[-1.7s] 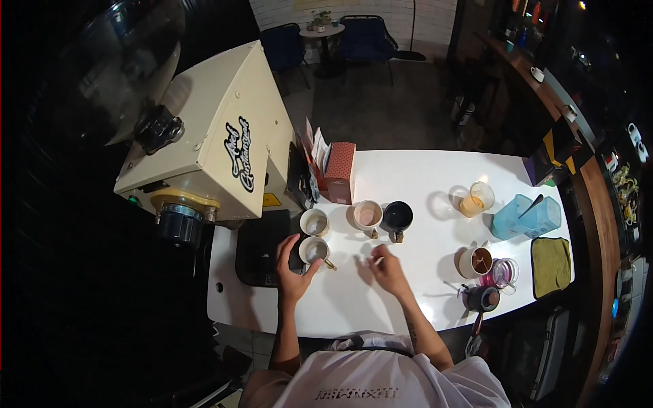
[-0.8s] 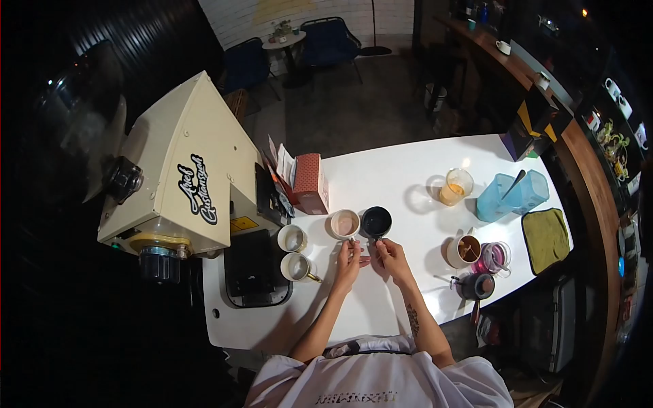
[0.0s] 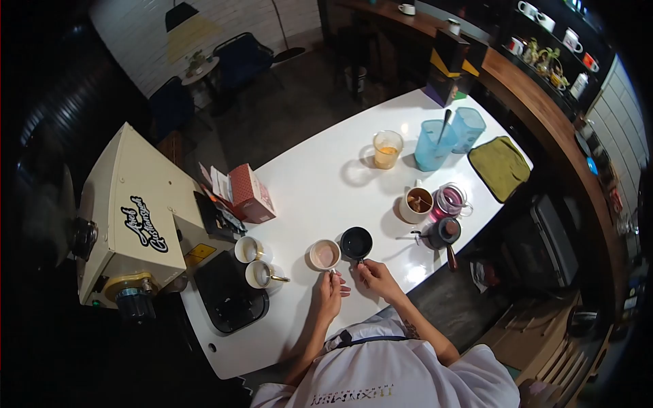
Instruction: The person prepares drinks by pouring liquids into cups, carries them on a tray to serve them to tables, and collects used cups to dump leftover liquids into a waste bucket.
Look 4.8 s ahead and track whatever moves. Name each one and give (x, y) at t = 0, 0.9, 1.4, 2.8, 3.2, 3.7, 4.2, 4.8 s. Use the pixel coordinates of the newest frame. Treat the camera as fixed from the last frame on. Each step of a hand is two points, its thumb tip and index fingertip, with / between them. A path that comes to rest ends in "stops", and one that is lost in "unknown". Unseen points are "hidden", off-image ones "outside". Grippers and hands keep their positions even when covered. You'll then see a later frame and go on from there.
black cup with gold handle: (356, 244) (369, 251) (369, 251) (384, 242) (380, 242) (378, 238) (377, 231) (371, 220)
pale pink cup with gold handle: (324, 255) (339, 266) (340, 258) stops
left hand: (335, 275)/(341, 276) (349, 283)/(323, 258) (352, 266)/(332, 245) (403, 250)/(377, 223) (399, 246)/(369, 229) (399, 243)/(368, 229) (399, 237)/(367, 219) (380, 230)/(366, 205)
right hand: (359, 265)/(356, 271) (410, 291)/(405, 292) (458, 272)/(453, 274) (460, 205)/(467, 199) (464, 197)/(466, 208) stops

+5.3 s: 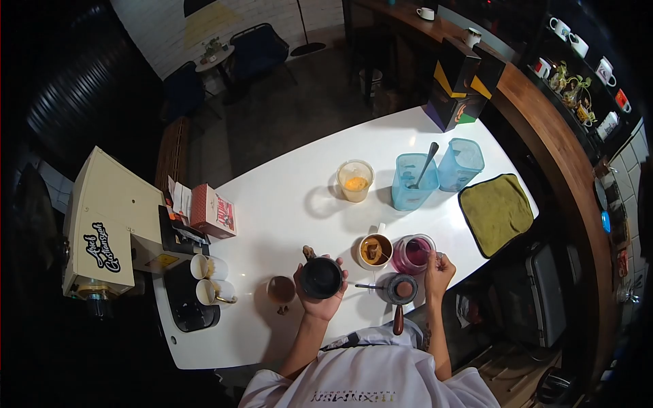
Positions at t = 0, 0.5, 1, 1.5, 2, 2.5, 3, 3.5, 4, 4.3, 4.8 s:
black cup with gold handle: (320, 277) (328, 276) (334, 275) (351, 267) (358, 273) (356, 273) (352, 273) (353, 273) (353, 274) (355, 273) (345, 269)
glass pitcher of purple drink: (413, 254) (414, 255) (418, 253) (432, 260) (404, 278) (396, 273) (394, 270) (396, 269) (395, 268) (398, 268) (409, 258)
left hand: (298, 266)/(323, 256) (304, 264)/(331, 255) (313, 260)/(340, 254) (332, 250)/(356, 247) (333, 259)/(360, 252) (332, 259)/(355, 252) (328, 260)/(354, 252) (330, 259)/(354, 253) (330, 260)/(355, 252) (329, 261)/(356, 253) (323, 261)/(349, 250)
right hand: (433, 250)/(431, 265) (432, 248)/(435, 269) (434, 250)/(439, 267) (447, 253)/(461, 270) (415, 272)/(439, 284) (400, 270)/(414, 264) (401, 267)/(414, 260) (403, 265)/(415, 257) (400, 267)/(411, 257) (402, 266)/(414, 255) (424, 242)/(441, 261)

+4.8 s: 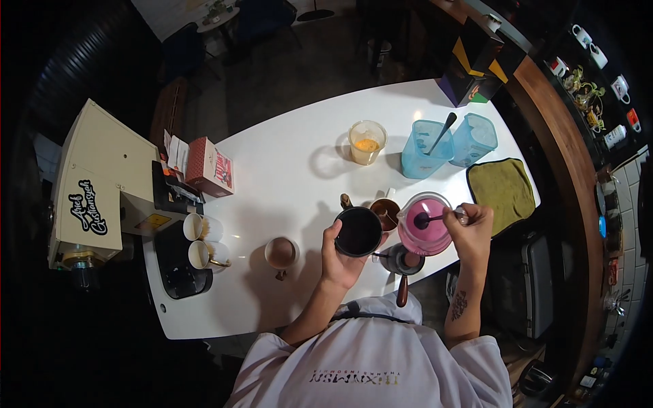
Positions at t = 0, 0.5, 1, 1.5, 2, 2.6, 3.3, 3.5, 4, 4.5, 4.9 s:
black cup with gold handle: (357, 232) (327, 210) (331, 212) (332, 215) stops
glass pitcher of purple drink: (425, 224) (456, 224) (448, 230) (438, 230) (433, 229) stops
left hand: (335, 222)/(362, 212) (306, 207)/(323, 197) (313, 211)/(321, 213) (318, 215)/(320, 216) (319, 219)/(320, 217) (328, 227)/(306, 214) (403, 369)/(414, 361) (397, 395)/(400, 393) outside outside outside
right hand: (443, 210)/(459, 231) (477, 215)/(480, 234) (468, 227)/(468, 244) (459, 228)/(460, 245) (453, 228)/(454, 245) (470, 237)/(470, 241) (426, 379)/(424, 374) (400, 400)/(399, 396) outside outside outside

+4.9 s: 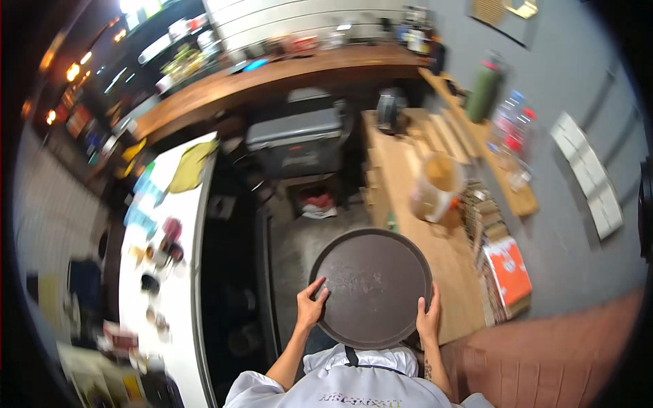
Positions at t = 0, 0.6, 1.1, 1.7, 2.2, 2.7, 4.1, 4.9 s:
black cup with gold handle: (151, 285) (151, 285) (151, 285) (151, 285) (149, 283) (137, 297) (327, 362) (327, 362)
round dark brown serving tray: (371, 289) (213, 332) (193, 355) (193, 345) (196, 352) (196, 348) outside outside
left hand: (328, 291)/(323, 278) (210, 384)/(212, 369) outside/(205, 394) (211, 401)/(199, 384) (216, 404)/(202, 387) (214, 402)/(202, 386) outside unknown
right hand: (422, 299)/(435, 283) (227, 291)/(217, 272) (168, 296)/(169, 297) (154, 292)/(138, 270) (151, 294)/(138, 271) (138, 305)/(125, 286) outside/(185, 405) outside

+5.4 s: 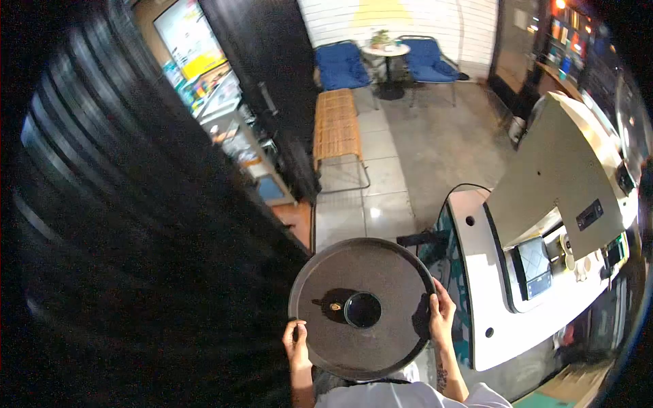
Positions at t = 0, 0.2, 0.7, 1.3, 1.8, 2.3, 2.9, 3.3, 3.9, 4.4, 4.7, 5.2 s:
round dark brown serving tray: (362, 309) (363, 269) (390, 171) (422, 101) (454, 71) (495, 65) (523, 62) (537, 63) (549, 70) stops
left hand: (303, 323)/(305, 324) (304, 270)/(307, 274) (348, 153)/(344, 162) (394, 87)/(390, 92) (433, 56)/(435, 62) (479, 55)/(479, 55) (510, 52)/(510, 53) (524, 55)/(525, 55) (536, 60)/(537, 60) stops
right hand: (434, 294)/(433, 281) (432, 271)/(435, 260) (438, 194)/(444, 191) (453, 118)/(460, 118) (476, 87)/(483, 86) (512, 78)/(518, 78) (537, 75)/(542, 73) (550, 74)/(554, 73) (561, 79)/(565, 81) (565, 79)/(566, 81) (560, 74)/(566, 76) (565, 78)/(570, 80)

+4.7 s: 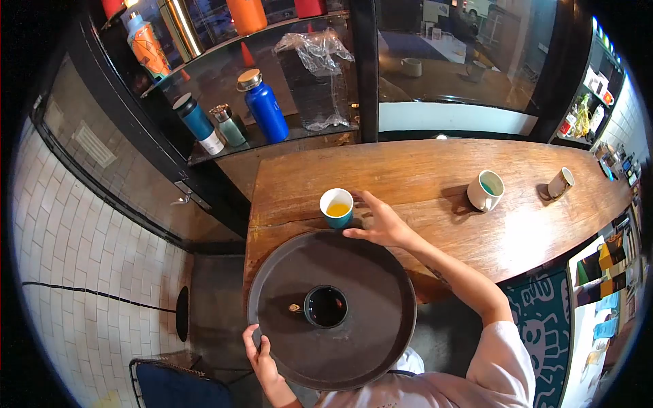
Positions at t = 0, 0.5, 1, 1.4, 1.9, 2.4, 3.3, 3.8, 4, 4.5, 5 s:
black cup with gold handle: (325, 307) (325, 307) (325, 307) (325, 307) (336, 291) (348, 204) (345, 204) (347, 210) stops
round dark brown serving tray: (333, 310) (332, 310) (331, 309) (329, 308) (330, 308) (333, 309) (328, 314) (328, 314) (329, 314) (333, 322) (320, 349)
teal cup with white interior: (337, 208) (377, 203) (429, 221) (428, 223) (428, 223) (428, 223) (428, 223) (428, 223) (428, 223) (427, 226) (344, 345)
left hand: (265, 336)/(257, 325) (267, 337)/(258, 326) (266, 334)/(257, 322) (265, 331)/(257, 320) (265, 332)/(257, 321) (267, 334)/(255, 321) (261, 341)/(262, 335) (264, 341)/(266, 333) (262, 341)/(266, 333) (272, 355)/(272, 352) (271, 387)/(279, 382)
right hand: (347, 231)/(351, 194) (374, 219)/(385, 191) (421, 233)/(438, 203) (362, 303)/(359, 241) (327, 324)/(314, 277) (338, 233)/(349, 187) (339, 228)/(348, 188) (408, 237)/(421, 221) (422, 233)/(455, 205) (414, 236)/(427, 218) (342, 364)/(340, 334)

